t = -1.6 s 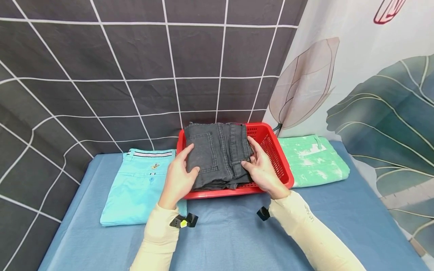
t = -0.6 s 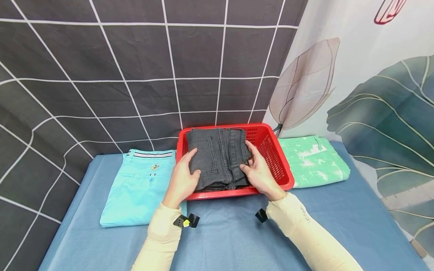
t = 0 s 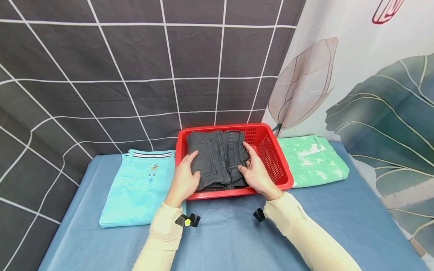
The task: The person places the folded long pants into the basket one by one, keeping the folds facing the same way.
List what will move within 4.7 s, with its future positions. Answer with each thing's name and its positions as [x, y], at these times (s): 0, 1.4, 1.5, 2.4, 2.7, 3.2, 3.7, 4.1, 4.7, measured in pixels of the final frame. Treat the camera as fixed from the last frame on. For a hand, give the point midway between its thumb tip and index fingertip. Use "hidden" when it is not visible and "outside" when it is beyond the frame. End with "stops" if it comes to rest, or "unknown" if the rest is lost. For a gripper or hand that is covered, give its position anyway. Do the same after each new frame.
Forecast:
left hand: [200, 160] [205, 165] [205, 165] [209, 167] [211, 175] [209, 179] [210, 183] [211, 189] [211, 189]
right hand: [243, 154] [241, 156] [241, 156] [241, 157] [241, 157] [239, 159] [236, 164] [234, 167] [231, 170]

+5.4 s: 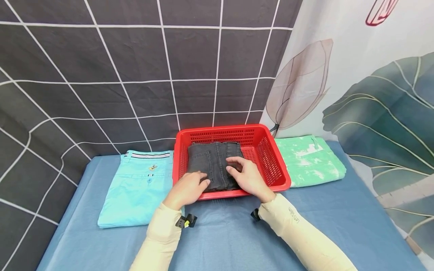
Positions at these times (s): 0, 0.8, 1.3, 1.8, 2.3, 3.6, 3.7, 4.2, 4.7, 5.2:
left hand: [211, 180] [198, 176] [185, 177] [170, 182] [157, 188] [160, 202] [160, 203] unknown
right hand: [229, 164] [231, 164] [230, 168] [227, 173] [220, 182] [194, 223] [191, 226] [180, 225] [179, 226] [177, 232]

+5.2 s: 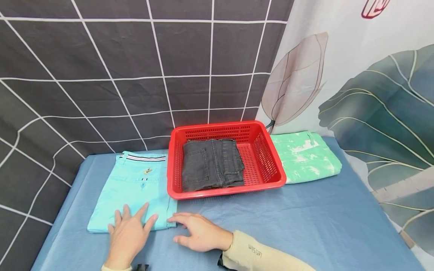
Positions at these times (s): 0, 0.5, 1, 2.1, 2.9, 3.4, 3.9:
folded light blue pants: [134, 191] [130, 197] [126, 206] [126, 207] [122, 210] [119, 213] [119, 213]
left hand: [154, 210] [148, 220] [141, 233] [113, 240] [112, 244] [100, 248] [89, 249]
right hand: [172, 231] [166, 243] [165, 235] [155, 191] [157, 202] [154, 205] [158, 188]

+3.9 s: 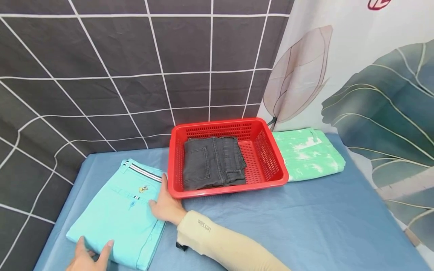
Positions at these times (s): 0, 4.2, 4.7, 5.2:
folded light blue pants: [120, 212] [98, 222] [97, 219] [99, 214]
right hand: [159, 187] [141, 198] [142, 197] [148, 192]

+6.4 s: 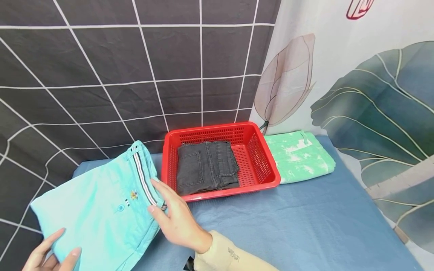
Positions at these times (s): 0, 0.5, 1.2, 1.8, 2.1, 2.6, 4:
folded light blue pants: [100, 212] [106, 207] [117, 199] [127, 195] [133, 193] [142, 188] [164, 175]
left hand: [70, 238] [77, 229] [86, 223] [97, 213] [104, 207] [114, 198] [135, 181]
right hand: [151, 193] [158, 189] [169, 182] [177, 177] [183, 174] [190, 170] [209, 161]

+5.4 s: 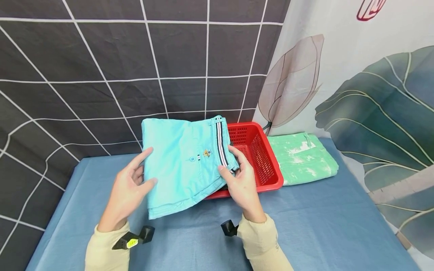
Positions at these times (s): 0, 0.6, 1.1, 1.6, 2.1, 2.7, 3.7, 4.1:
folded light blue pants: [185, 163] [192, 158] [201, 156] [204, 156] [205, 158] [208, 159] stops
left hand: [157, 163] [162, 158] [172, 154] [175, 153] [178, 154] [182, 155] [184, 160] [188, 166]
right hand: [226, 155] [231, 155] [239, 153] [241, 153] [241, 154] [244, 154] [245, 157] [246, 157]

